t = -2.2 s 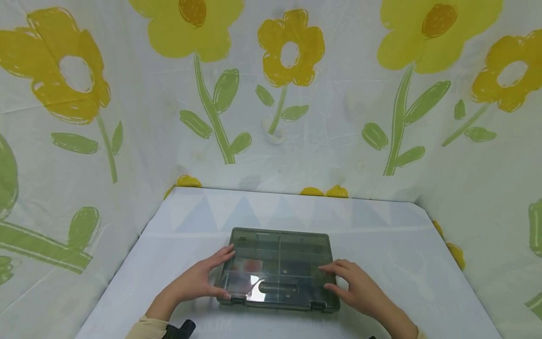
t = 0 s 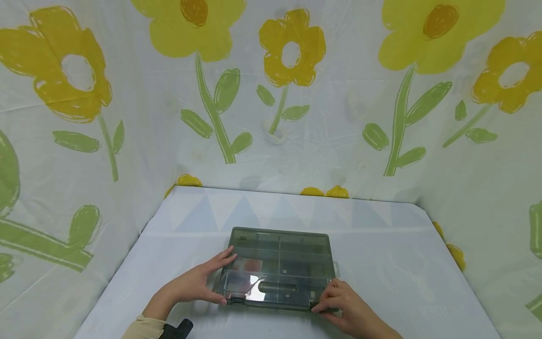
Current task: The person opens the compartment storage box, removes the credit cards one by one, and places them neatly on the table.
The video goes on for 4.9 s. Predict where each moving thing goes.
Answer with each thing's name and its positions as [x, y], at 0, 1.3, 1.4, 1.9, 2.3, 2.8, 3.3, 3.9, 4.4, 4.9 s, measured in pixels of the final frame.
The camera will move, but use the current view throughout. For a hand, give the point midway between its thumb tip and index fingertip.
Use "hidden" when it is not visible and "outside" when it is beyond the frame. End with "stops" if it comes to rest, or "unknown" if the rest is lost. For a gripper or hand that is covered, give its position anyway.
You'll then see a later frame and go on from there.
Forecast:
right hand: [316, 319] [312, 321] [312, 319] [307, 310] [291, 304] [272, 303] [253, 301] [238, 307] [232, 307] [233, 309]

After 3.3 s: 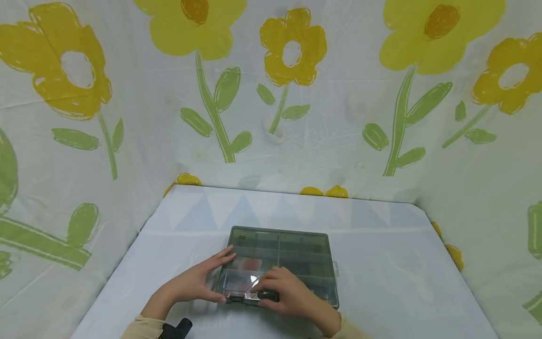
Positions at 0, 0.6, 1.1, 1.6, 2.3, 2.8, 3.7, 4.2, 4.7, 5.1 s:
right hand: [252, 300] [237, 306] [231, 306] [232, 308] [232, 314] [232, 316] [242, 303] [257, 298] [276, 293] [294, 287]

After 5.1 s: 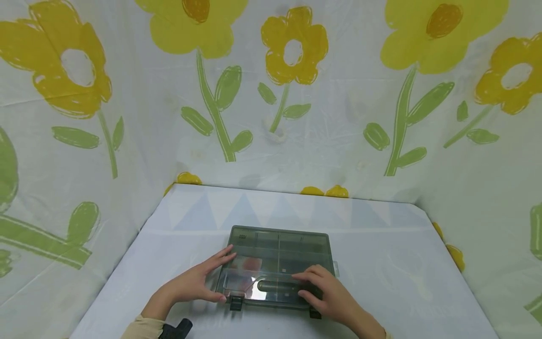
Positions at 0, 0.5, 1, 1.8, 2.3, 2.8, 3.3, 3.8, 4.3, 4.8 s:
left hand: [229, 277] [229, 278] [225, 275] [223, 276] [224, 274] [223, 265] [223, 253] [221, 237] [222, 224] [225, 206]
right hand: [294, 287] [315, 283] [325, 289] [328, 290] [329, 289] [334, 277] [339, 265] [342, 251] [344, 239] [344, 223]

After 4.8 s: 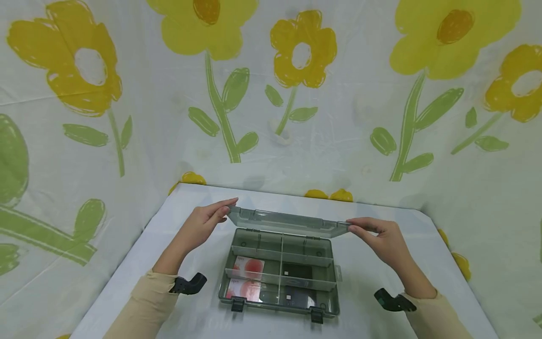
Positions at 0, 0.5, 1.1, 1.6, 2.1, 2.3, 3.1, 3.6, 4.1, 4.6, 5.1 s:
left hand: [230, 207] [232, 199] [231, 192] [235, 191] [237, 190] [237, 191] [239, 201] [239, 207] [241, 212] stops
right hand: [349, 227] [349, 223] [347, 209] [343, 201] [341, 197] [342, 197] [337, 207] [333, 214] [331, 218] [329, 220] [328, 222]

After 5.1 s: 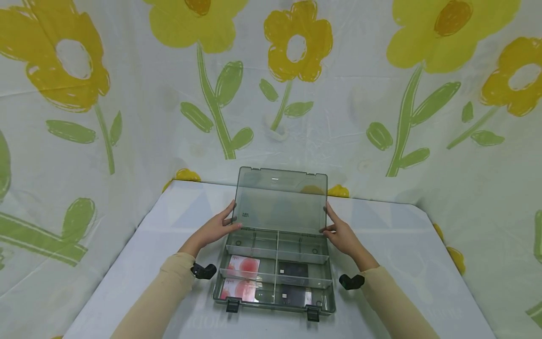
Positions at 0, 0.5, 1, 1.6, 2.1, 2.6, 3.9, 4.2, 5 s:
right hand: [324, 218] [323, 221] [322, 224] [321, 227] [321, 228] [322, 230] [327, 241] [326, 243] [315, 253]

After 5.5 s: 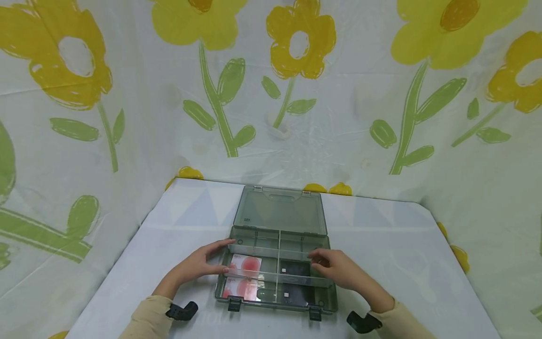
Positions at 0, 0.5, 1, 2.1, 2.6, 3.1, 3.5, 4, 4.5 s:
right hand: [308, 264] [303, 268] [300, 268] [303, 265] [298, 260] [295, 258] [291, 260] [292, 257] [301, 255]

